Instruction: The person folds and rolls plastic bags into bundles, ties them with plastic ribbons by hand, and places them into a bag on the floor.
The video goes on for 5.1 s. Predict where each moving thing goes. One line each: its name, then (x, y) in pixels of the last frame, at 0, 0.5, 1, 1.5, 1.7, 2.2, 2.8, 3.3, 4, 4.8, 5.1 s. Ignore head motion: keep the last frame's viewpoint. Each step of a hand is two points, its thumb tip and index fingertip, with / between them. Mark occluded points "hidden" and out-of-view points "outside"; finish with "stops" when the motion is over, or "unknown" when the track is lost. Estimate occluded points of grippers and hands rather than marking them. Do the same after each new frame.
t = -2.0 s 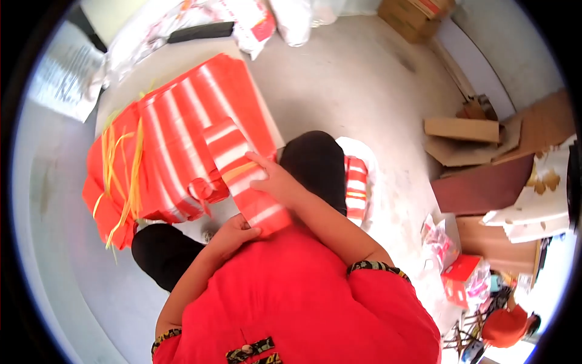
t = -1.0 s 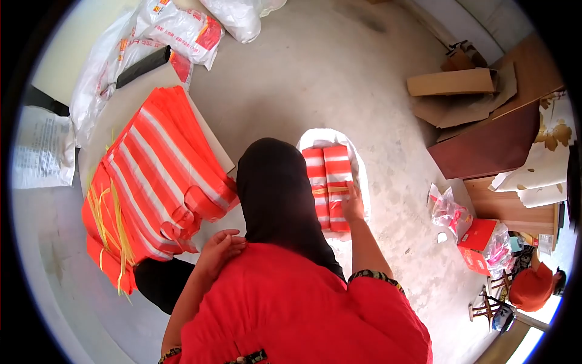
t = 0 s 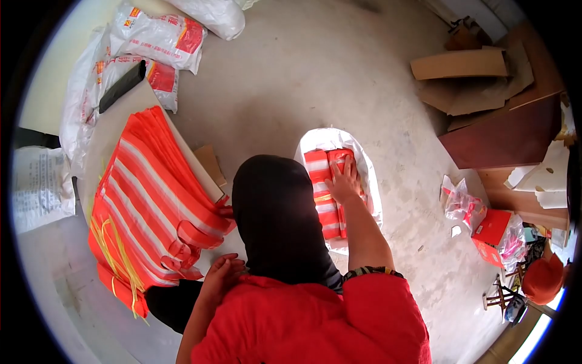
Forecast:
left hand: (229, 260)/(236, 255) (225, 259)/(232, 255) (226, 259)/(233, 255) (226, 261)/(234, 257) (223, 263)/(232, 258) (219, 267)/(228, 261) (209, 274)/(218, 269) (135, 285)/(134, 281) (129, 284)/(124, 285) (142, 276)/(138, 271) (142, 273)/(134, 266)
right hand: (329, 179)/(335, 161) (330, 171)/(336, 154) (335, 182)/(341, 164) (336, 217)/(339, 200) (342, 221)/(350, 203) (343, 227)/(347, 207) (345, 204)/(352, 195) (356, 170)/(363, 158) (153, 196)/(138, 170) (185, 246)/(165, 246) (175, 247)/(165, 242)

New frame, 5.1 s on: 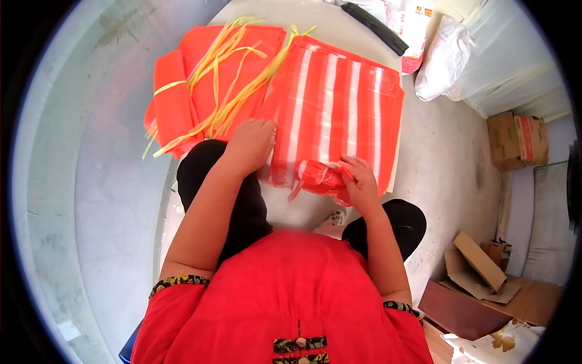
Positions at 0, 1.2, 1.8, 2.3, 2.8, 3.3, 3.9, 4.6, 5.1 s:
left hand: (272, 139)/(275, 125) (272, 169)/(261, 141) (266, 173)/(267, 145) (281, 146)/(288, 138) (292, 139)/(293, 134) (322, 168)/(334, 161) (331, 168)/(338, 161) (331, 159)/(334, 156) (318, 175)/(338, 169)
right hand: (342, 175)/(340, 162) (331, 183)/(328, 162) (286, 193)/(276, 186) (340, 153)/(344, 140) (340, 161)/(343, 150) (353, 178)/(351, 165) (373, 167)/(375, 156) (383, 162)/(398, 147) (382, 189)/(393, 167)

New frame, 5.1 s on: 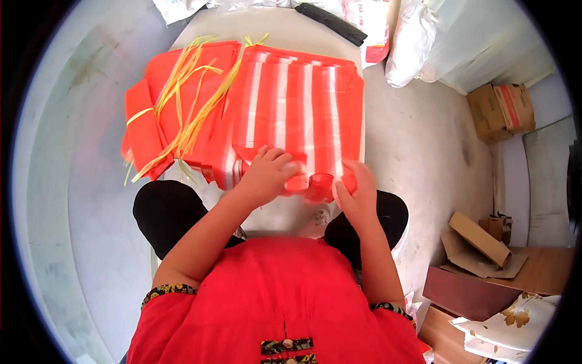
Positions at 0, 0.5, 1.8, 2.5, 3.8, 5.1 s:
red-and-white striped plastic bags: (293, 111) (289, 106) (294, 105) (293, 105) (288, 131) (289, 136)
left hand: (279, 178)/(297, 169) (284, 187)/(297, 177) (287, 154)/(286, 149) (281, 167)/(288, 151) (239, 146)/(241, 144) (239, 127)/(237, 126)
right hand: (341, 182)/(348, 158) (306, 148)/(302, 137) (307, 174)/(299, 165) (309, 164)/(299, 151) (324, 141)/(328, 137) (344, 140)/(343, 139)

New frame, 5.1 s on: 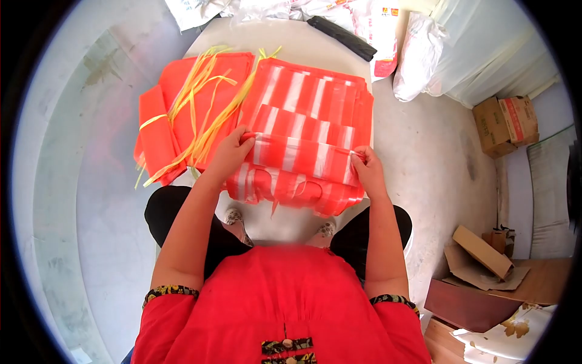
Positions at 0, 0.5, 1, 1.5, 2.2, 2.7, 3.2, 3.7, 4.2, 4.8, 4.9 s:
red-and-white striped plastic bags: (302, 150) (303, 151) (302, 150) (301, 149) (301, 148) (303, 143) (302, 141) (311, 157) (307, 164) (308, 153) (305, 150)
left hand: (254, 139)/(252, 138) (255, 135)/(251, 135) (255, 135)/(251, 137) (256, 138)/(249, 138) (260, 168)/(273, 140) (259, 131)/(263, 108) (270, 146)/(282, 130) (290, 177)/(289, 162) (293, 195)/(286, 155) (286, 183)/(304, 158) (283, 182)/(301, 159)
right hand: (353, 155)/(352, 154) (354, 164)/(354, 159) (353, 160)/(354, 153) (307, 179)/(308, 153) (333, 174)/(327, 149) (347, 144)/(351, 129) (329, 153)/(320, 135) (347, 148)/(349, 135) (309, 188)/(308, 178) (309, 171)/(305, 162) (310, 166)/(307, 158)

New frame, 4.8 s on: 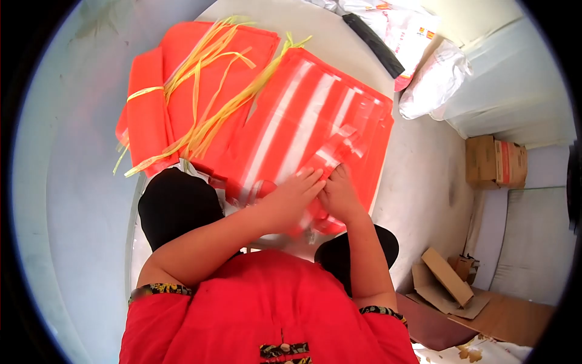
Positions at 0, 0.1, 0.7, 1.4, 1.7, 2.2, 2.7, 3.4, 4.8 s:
red-and-white striped plastic bags: (325, 173) (321, 169) (323, 171) (301, 165) (301, 159) (300, 157) (302, 167) (307, 170) (338, 178)
left hand: (297, 203)/(322, 180) (295, 202)/(320, 181) (296, 214)/(316, 192) (302, 220)/(314, 195) (296, 219)/(316, 191) (300, 224)/(316, 196) (283, 199)/(289, 188) (203, 127)/(194, 117) (319, 179)/(323, 158)
right hand: (319, 190)/(317, 179) (322, 185)/(319, 175) (357, 142)/(360, 128) (282, 174)/(280, 142) (282, 139)/(289, 110) (302, 123)/(323, 100) (294, 168)/(331, 134) (309, 163)/(331, 142) (355, 202)/(356, 197)

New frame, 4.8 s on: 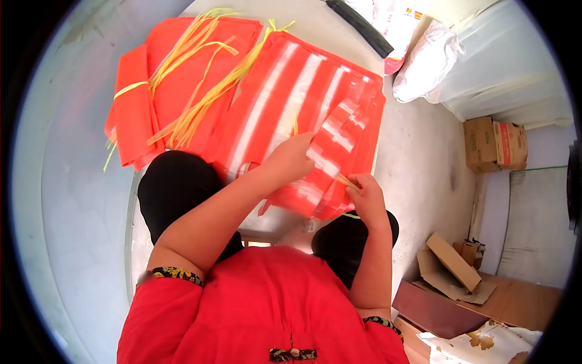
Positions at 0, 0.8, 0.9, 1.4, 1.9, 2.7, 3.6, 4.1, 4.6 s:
yellow plastic ribbon: (344, 180) (349, 174) (351, 171) (352, 165) (311, 140) (311, 145) (309, 152) (302, 147) (313, 142)
left hand: (309, 159)/(312, 138) (293, 131)/(292, 131) (289, 128)/(288, 126) (302, 138)/(297, 139) (295, 140)/(288, 142) (303, 148)/(300, 146) (296, 148)/(279, 143) (293, 147)/(279, 142) (306, 132)/(305, 114)
right hand: (350, 183)/(351, 177) (360, 174)/(360, 186) (364, 170)/(364, 184) (391, 167)/(374, 174) (320, 141)/(306, 132) (315, 152)/(311, 140) (323, 156)/(323, 142) (306, 148)/(307, 157) (303, 146)/(303, 149)

